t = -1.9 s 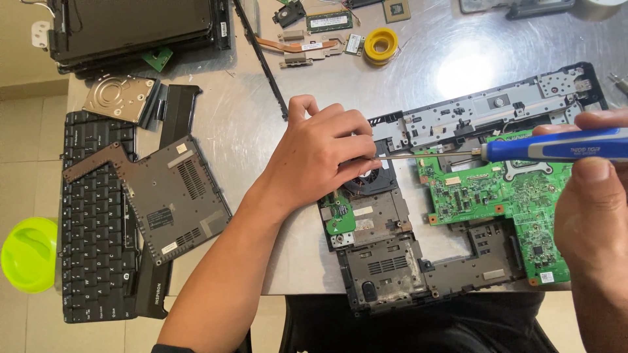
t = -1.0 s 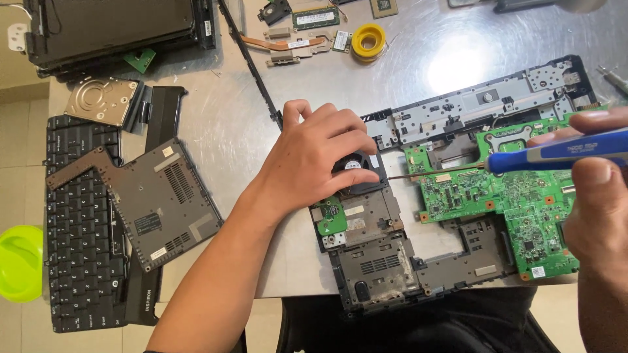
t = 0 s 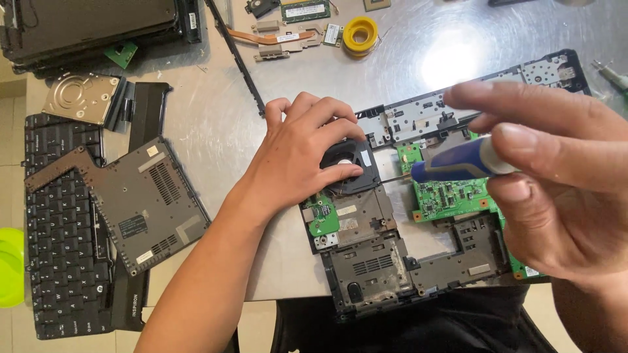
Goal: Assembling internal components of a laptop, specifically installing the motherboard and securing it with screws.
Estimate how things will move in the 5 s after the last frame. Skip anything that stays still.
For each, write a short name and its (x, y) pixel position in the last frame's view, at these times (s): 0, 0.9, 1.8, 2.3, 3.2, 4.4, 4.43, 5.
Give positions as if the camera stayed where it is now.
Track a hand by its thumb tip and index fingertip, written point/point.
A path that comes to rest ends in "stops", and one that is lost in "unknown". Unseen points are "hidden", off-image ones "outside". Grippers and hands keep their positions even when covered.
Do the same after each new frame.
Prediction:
blue-handled screwdriver: (453, 164) (438, 154) (434, 159) (444, 160) (432, 153) (449, 145) (445, 146) (482, 139)
left hand: (361, 174)/(358, 142) (360, 172)/(358, 143) (361, 171)/(358, 144) (355, 164)/(357, 143) (356, 162)/(358, 142) stops
right hand: (508, 184)/(507, 138) (505, 182)/(503, 132) (474, 199)/(501, 147) (474, 180)/(504, 148) (474, 164)/(503, 129) (469, 167)/(508, 131) (463, 167)/(499, 134) (432, 165)/(550, 122)

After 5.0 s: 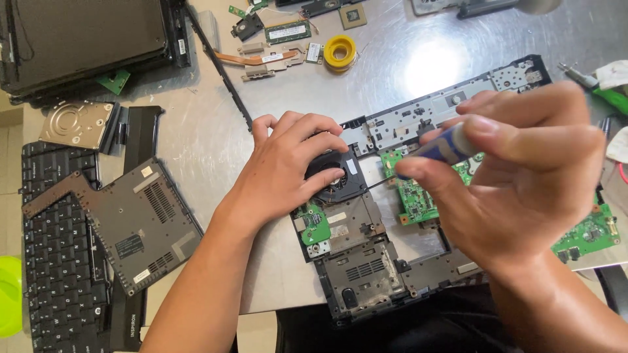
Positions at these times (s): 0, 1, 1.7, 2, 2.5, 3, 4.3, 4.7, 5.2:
blue-handled screwdriver: (432, 153) outside outside hidden hidden hidden hidden hidden hidden
green laptop motherboard: (466, 176) (466, 176) (466, 176) (481, 189) (488, 186) (501, 202) (405, 208) (404, 210) (399, 212)
left hand: (341, 174)/(342, 156) (332, 174)/(337, 156) (304, 199)/(296, 176) (293, 198)/(287, 202) (291, 200)/(284, 212) (316, 193)/(311, 194) (321, 187)/(313, 185) (319, 191)/(312, 188) (315, 185)/(304, 180)
right hand: (398, 177)/(492, 134) outside (553, 184)/(585, 110) (455, 227)/(450, 139) (471, 229)/(441, 160) (511, 247)/(442, 181) (365, 241)/(339, 184) (368, 244)/(345, 187) (364, 247)/(342, 185)

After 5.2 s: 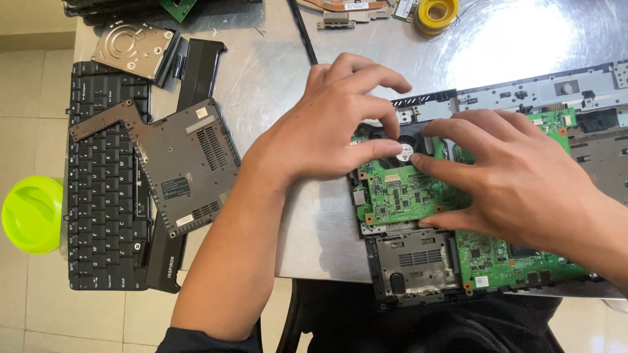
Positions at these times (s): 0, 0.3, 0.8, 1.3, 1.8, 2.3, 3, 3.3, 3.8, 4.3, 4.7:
green laptop motherboard: (473, 201) (472, 196) (472, 196) (475, 197) (476, 200) (474, 201) (474, 200) (468, 198) (463, 196) (460, 193) (460, 192)
left hand: (401, 153)/(388, 145) (351, 145)/(350, 140) (352, 165)/(359, 150) (365, 178)/(364, 152) (363, 178)/(361, 164) (370, 180)/(360, 165) (363, 168)/(359, 166) (361, 144)/(363, 159) (371, 151)/(360, 157) (361, 150)/(356, 157) (364, 146)/(358, 158)
right hand: (429, 230)/(419, 159) (425, 227)/(418, 156) (426, 227)/(407, 171) (427, 229)/(404, 172) (468, 244)/(447, 171) (533, 229)/(540, 164) (513, 214)/(515, 164) (450, 248)/(425, 189) (405, 225)/(383, 184) (399, 217)/(373, 175) (391, 207)/(376, 177)

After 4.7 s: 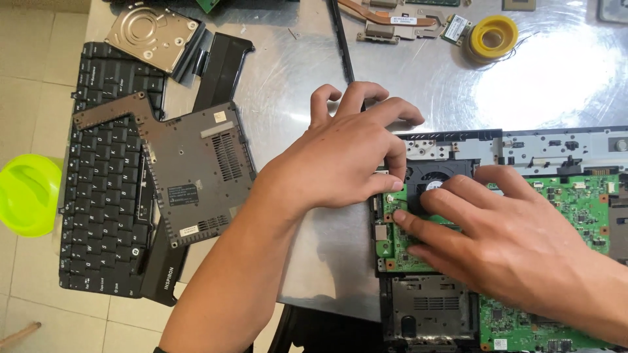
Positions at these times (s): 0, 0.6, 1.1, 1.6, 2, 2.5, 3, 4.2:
green laptop motherboard: (496, 249) (500, 270) stops
left hand: (394, 181)/(386, 193) (377, 181)/(390, 181) (370, 193)/(392, 178) (373, 198)/(390, 174) (370, 197)/(390, 172) (369, 197)/(390, 171) (366, 198)/(390, 170) (378, 185)/(391, 171)
right hand: (414, 250)/(402, 216) (397, 210)/(403, 203) (400, 200)/(408, 201) (400, 201)/(406, 199) (400, 201)/(407, 199) (400, 204)/(405, 201) (397, 203)/(401, 202) (416, 245)/(408, 191)

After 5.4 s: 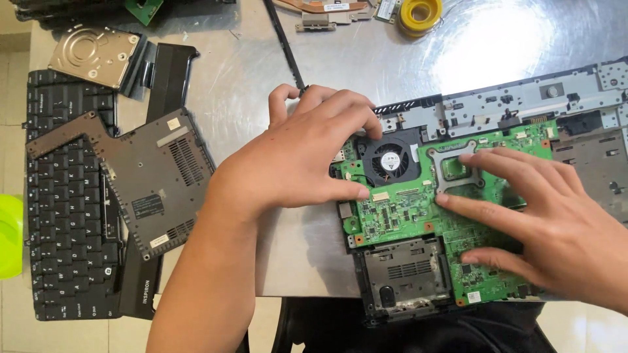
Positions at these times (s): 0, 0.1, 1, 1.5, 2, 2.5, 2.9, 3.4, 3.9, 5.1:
left hand: (364, 200)/(370, 147) (361, 201)/(372, 146) (363, 201)/(393, 142) (380, 151)/(395, 99) (394, 153)/(406, 110) (413, 144)/(412, 95) (408, 143)/(406, 94) (401, 139)/(393, 98) (408, 148)/(406, 100) (403, 149)/(402, 94)
right hand: (468, 264)/(440, 196) (469, 264)/(439, 196) (463, 264)/(427, 195) (568, 248)/(573, 236) outside outside outside outside outside outside

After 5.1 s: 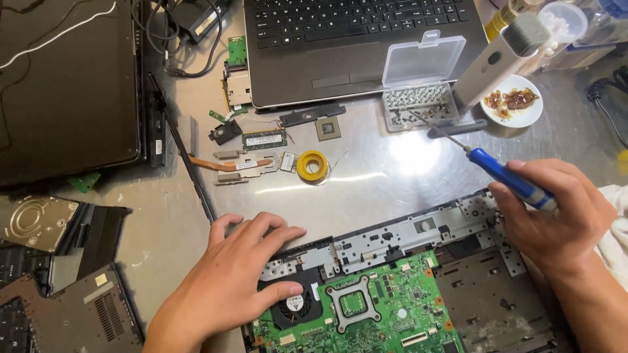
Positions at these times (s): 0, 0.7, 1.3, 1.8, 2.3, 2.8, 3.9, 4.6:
blue-handled screwdriver: (488, 164) (480, 150) (499, 142) (495, 187) (472, 208) (467, 215) (457, 238) (462, 176)
small screw: hidden hidden hidden (362, 210) (345, 235) (336, 255) (323, 251) (320, 218)
left hand: (302, 289)/(303, 234) (295, 274)/(295, 233) (291, 265)/(290, 233) (321, 287)/(318, 252) (337, 284)/(328, 265) (331, 270)/(324, 272) (316, 260)/(305, 263) (296, 256)/(281, 266)
right hand: (493, 183)/(519, 166) (486, 163)/(505, 146) (518, 149)/(531, 142) (554, 194)/(522, 168) (527, 221)/(500, 185) (518, 231)/(492, 191) (491, 260)/(482, 235) (512, 178)/(486, 159)

